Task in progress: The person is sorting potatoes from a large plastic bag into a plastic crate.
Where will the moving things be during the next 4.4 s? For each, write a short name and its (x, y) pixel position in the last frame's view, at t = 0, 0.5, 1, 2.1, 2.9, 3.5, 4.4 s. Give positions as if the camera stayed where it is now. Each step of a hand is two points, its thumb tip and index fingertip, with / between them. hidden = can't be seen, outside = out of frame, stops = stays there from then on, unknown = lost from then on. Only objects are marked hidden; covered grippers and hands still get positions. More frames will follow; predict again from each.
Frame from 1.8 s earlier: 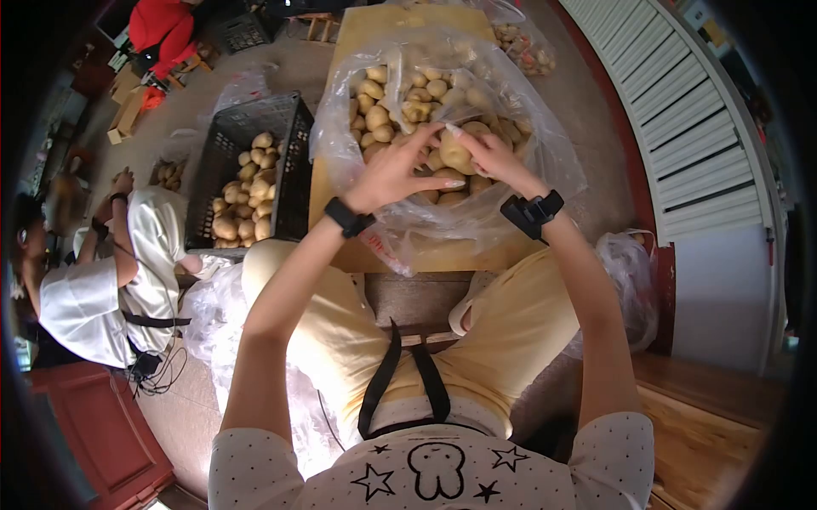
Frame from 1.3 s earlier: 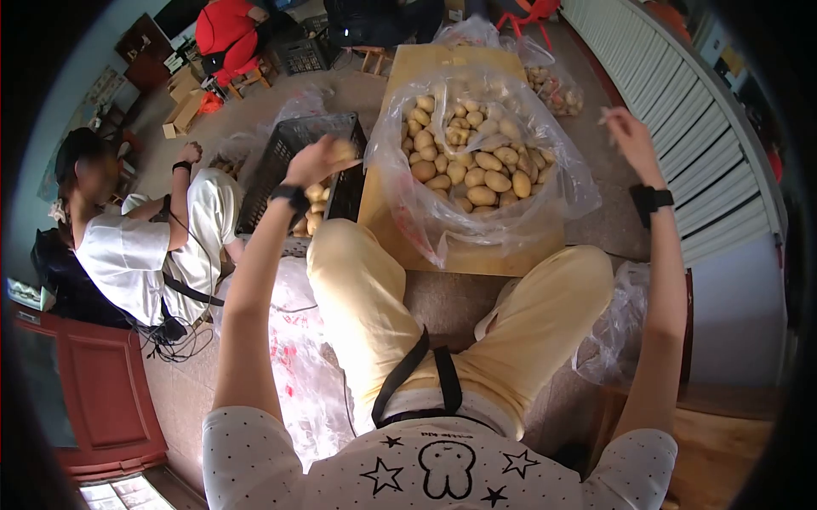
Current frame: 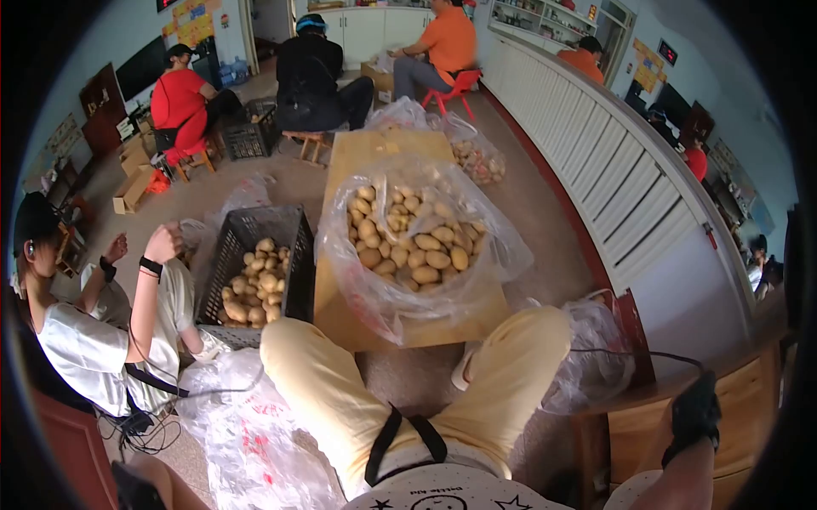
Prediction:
oblong golden potato: hidden hidden hidden hidden (457, 254) (457, 257) (387, 267)

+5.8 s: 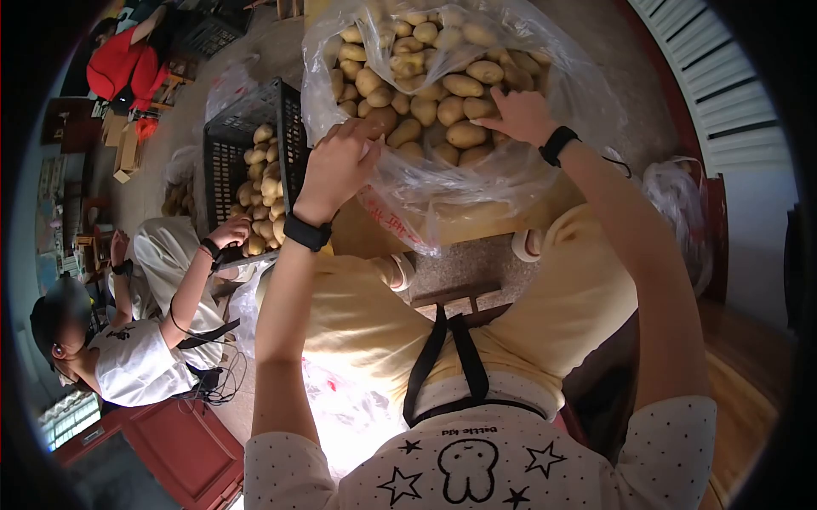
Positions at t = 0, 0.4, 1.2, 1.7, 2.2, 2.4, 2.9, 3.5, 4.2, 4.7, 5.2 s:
oval tan potato: (480, 108) (469, 107) (265, 164) hidden hidden hidden hidden hidden hidden hidden hidden
large rough brown potato: hidden hidden hidden hidden (505, 136) (505, 136) (505, 133) (509, 123) (507, 119) (431, 144) (264, 150)
left hand: (376, 146)/(378, 126) (384, 150)/(379, 125) (254, 160)/(267, 173) (265, 184)/(248, 183) (340, 124)/(334, 107) (344, 133)/(340, 115) (347, 131)/(346, 111) (337, 128)/(342, 108) (361, 141)/(365, 114) (438, 164)/(410, 117) (282, 144)/(255, 160)
right hand: (480, 121)/(506, 104) (461, 115)/(486, 107) (464, 122)/(473, 144) (488, 116)/(503, 120) (505, 161)/(522, 135) (519, 174)/(535, 147) (511, 160)/(527, 135) (526, 104)/(544, 96) (498, 124)/(517, 110) (431, 127)/(455, 162) (485, 112)/(494, 126)

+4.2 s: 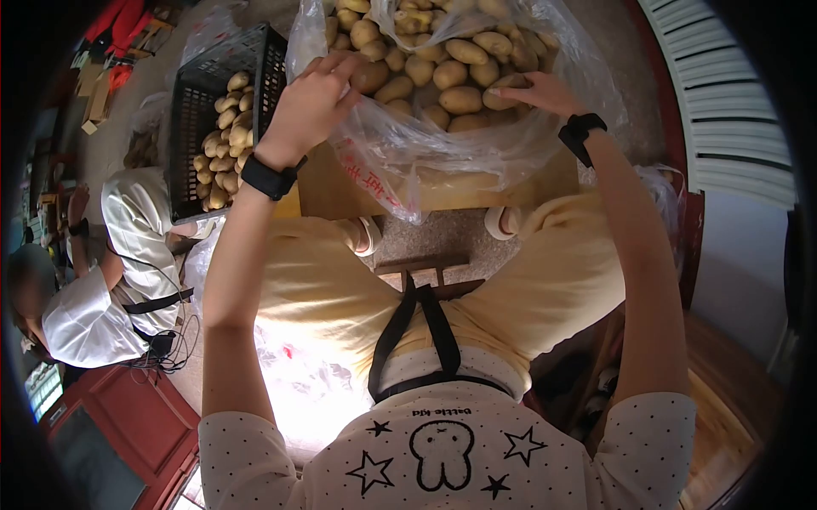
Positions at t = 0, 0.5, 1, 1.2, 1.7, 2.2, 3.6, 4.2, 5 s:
large rough brown potato: (507, 93) (432, 99) (241, 91) (211, 152) hidden hidden hidden hidden hidden
tan potato: hidden hidden hidden hidden hidden (541, 93) (204, 148) hidden hidden
left hand: (356, 85)/(365, 57) (439, 120)/(417, 66) (262, 85)/(230, 102) (234, 140)/(216, 150) (242, 83)/(227, 80) (338, 75)/(330, 57) (212, 141)/(198, 158) (261, 79)/(250, 64) (407, 166)/(411, 132)
right hand: (499, 95)/(518, 86) (439, 79)/(456, 121) (492, 79)/(497, 95) (503, 85)/(508, 98) (510, 103)/(533, 91) (517, 120)/(539, 106) (468, 98)/(478, 121) (486, 153)/(494, 117) (483, 150)/(485, 124)

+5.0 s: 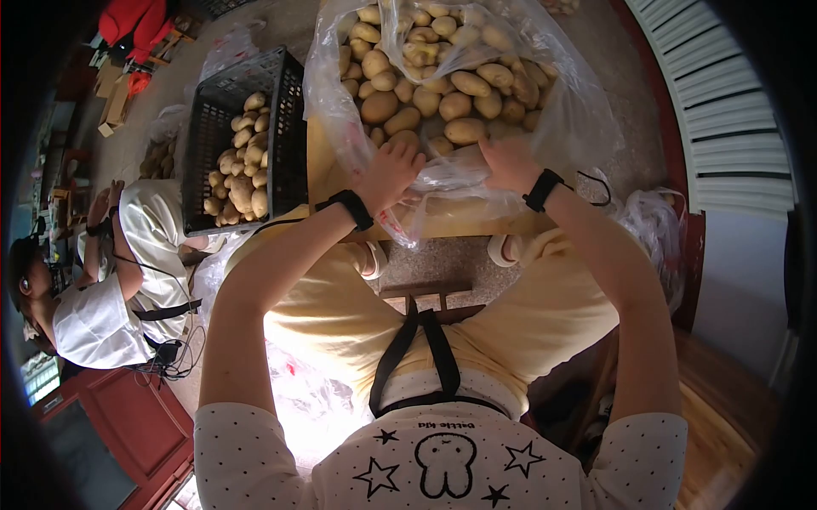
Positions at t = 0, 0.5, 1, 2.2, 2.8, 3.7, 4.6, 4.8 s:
large clear plastic bag of potatoes: (449, 94) (451, 95) (451, 94) (448, 84) stops
oval yellow-brown potato: hidden hidden hidden hidden hidden (480, 108) (244, 127) (211, 200)
left hand: (412, 194)/(417, 162) (411, 186)/(416, 167) (415, 184)/(420, 171) (392, 163)/(401, 134) (389, 151)/(403, 121) (428, 188)/(441, 160) (257, 123)/(241, 134) (229, 187)/(210, 196)
right hand: (484, 180)/(487, 154) (488, 167)/(494, 165) (482, 178)/(486, 174) (484, 146)/(485, 149) (512, 158)/(514, 158) (467, 119)/(499, 113) (484, 105)/(496, 131) (487, 128)/(502, 139)

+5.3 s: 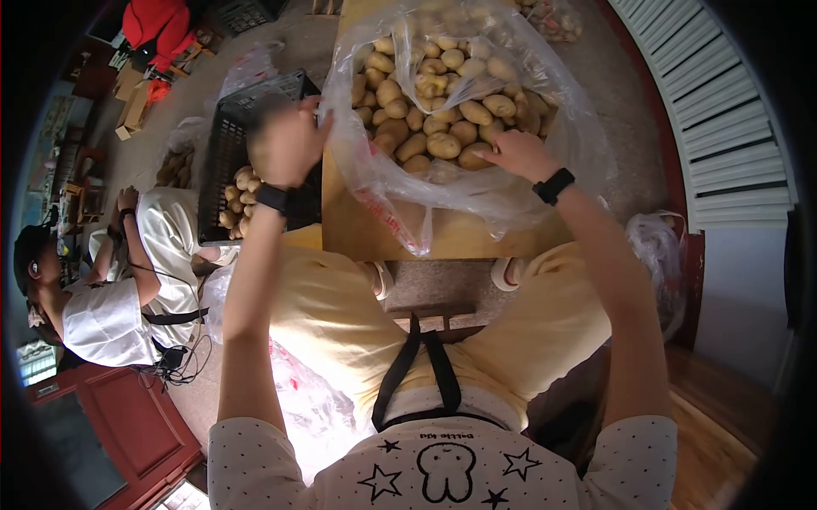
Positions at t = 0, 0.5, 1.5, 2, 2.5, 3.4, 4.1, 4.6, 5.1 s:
large smooth yellow potato: (500, 106) (499, 104) (450, 138) (387, 123) (245, 177) hidden hidden hidden hidden
large knobbed potato: hidden hidden hidden hidden hidden hidden (511, 150) (448, 158) (366, 118)
left hand: (329, 114)/(320, 102) (388, 134)/(380, 121) (444, 164)/(440, 111) (380, 108)/(389, 127) (263, 162)/(245, 174) (376, 124)/(369, 103) (379, 127)/(376, 107) (439, 182)/(451, 126) (363, 102)/(370, 116)
right hand: (481, 154)/(498, 152) (501, 122)/(516, 104) (464, 121)/(482, 157) (480, 115)/(490, 154) (483, 138)/(495, 155) (484, 172)/(482, 137) (478, 166)/(499, 169) (448, 140)/(444, 163) (454, 127)/(464, 157)

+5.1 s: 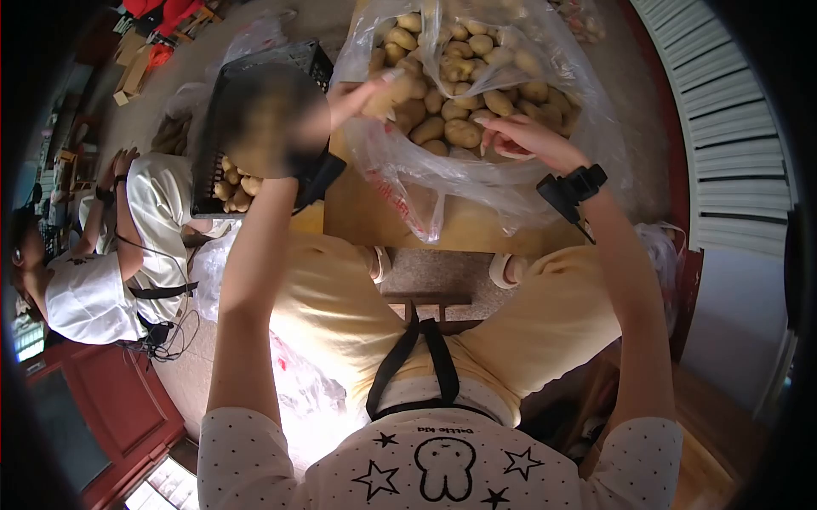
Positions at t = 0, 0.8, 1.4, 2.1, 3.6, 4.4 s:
smooth oval potato: (463, 133) (463, 133) (462, 134) (445, 128) hidden hidden
left hand: (391, 78)/(392, 93) (264, 148)/(252, 148) (408, 126)/(412, 107) (439, 147)/(433, 100) (373, 81)/(370, 72) (378, 84)/(373, 70)
right hand: (483, 117)/(489, 149) (498, 144)/(509, 154) (461, 148)/(490, 155) (464, 109)/(481, 148) (478, 156)/(498, 149) (535, 105)/(549, 114)

